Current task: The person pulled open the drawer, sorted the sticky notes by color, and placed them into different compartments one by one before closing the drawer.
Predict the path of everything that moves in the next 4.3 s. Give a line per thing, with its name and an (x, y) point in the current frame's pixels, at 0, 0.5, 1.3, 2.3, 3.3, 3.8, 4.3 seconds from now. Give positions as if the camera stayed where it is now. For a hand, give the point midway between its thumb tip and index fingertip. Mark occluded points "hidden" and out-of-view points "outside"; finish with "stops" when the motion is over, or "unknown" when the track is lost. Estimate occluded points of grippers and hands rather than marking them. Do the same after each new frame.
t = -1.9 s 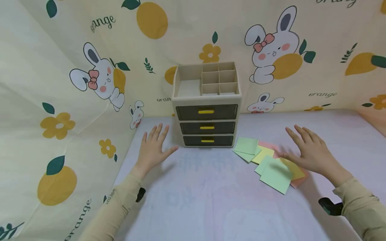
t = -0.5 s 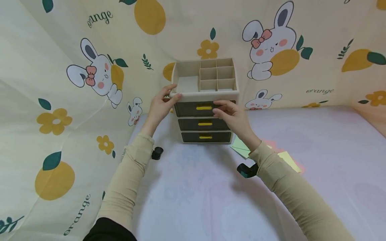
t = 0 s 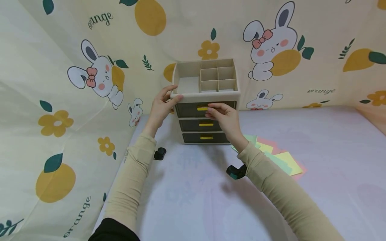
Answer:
translucent gray drawer with yellow handle: (205, 109) (205, 111) (205, 119) (206, 125) stops
right hand: (211, 107) (211, 110) (211, 125) (214, 136) (235, 143) (264, 146) (277, 157)

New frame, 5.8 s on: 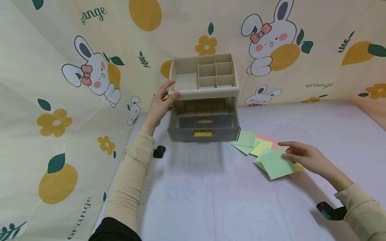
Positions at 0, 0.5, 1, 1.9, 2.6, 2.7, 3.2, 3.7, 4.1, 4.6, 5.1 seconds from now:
green sticky note pad: (279, 164) (279, 138) (261, 111) (197, 109) (189, 127) stops
right hand: (284, 151) (296, 129) (280, 102) (213, 99) (201, 117) (201, 117) (201, 120) (198, 112) (207, 102) (239, 99) (260, 115)

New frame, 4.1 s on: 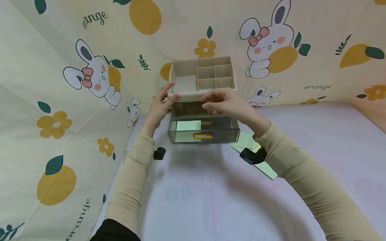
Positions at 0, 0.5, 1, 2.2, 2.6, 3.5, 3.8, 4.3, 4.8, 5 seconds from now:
green sticky note pad: (268, 170) (268, 170) (268, 170) (270, 165) (270, 167) (279, 153) (278, 139) (272, 112) (240, 96) (225, 97)
right hand: (206, 104) (237, 101) (258, 117) (271, 151) (269, 155) (285, 141) (290, 128) (289, 101) (261, 89) (247, 91)

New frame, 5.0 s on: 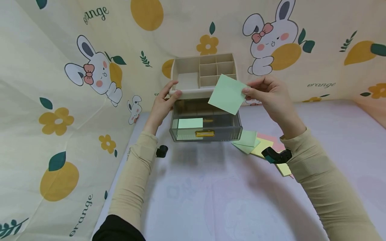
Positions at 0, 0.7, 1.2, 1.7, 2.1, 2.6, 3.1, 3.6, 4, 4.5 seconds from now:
green sticky note pad: (229, 94) (218, 116) (216, 125) stops
right hand: (249, 89) (230, 105) (226, 114) (225, 117) (225, 117) (223, 111) (236, 98) (256, 105) (256, 120) (256, 131)

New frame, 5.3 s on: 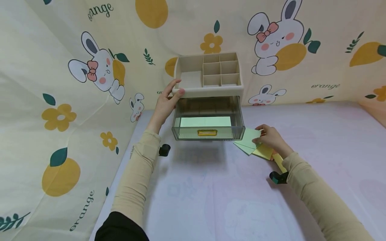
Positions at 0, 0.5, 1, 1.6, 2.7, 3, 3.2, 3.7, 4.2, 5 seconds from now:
green sticky note pad: (250, 138) (254, 135) (265, 120) (270, 99) (204, 104) (196, 118) (192, 123) (192, 125) stops
right hand: (257, 135) (266, 129) (282, 115) (290, 95) (221, 96) (209, 108) (205, 112) (205, 116) (205, 114) (218, 102)

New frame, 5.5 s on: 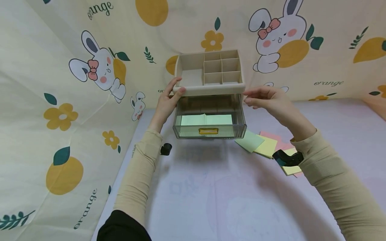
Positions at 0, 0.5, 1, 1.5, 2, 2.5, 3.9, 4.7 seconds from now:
green sticky note pad: (250, 141) (250, 141) (250, 141) (249, 141) (249, 141) (254, 139) (274, 116) (242, 97)
right hand: (248, 98) (258, 110) (254, 128) (254, 133) (253, 133) (257, 131) (288, 106) (260, 86)

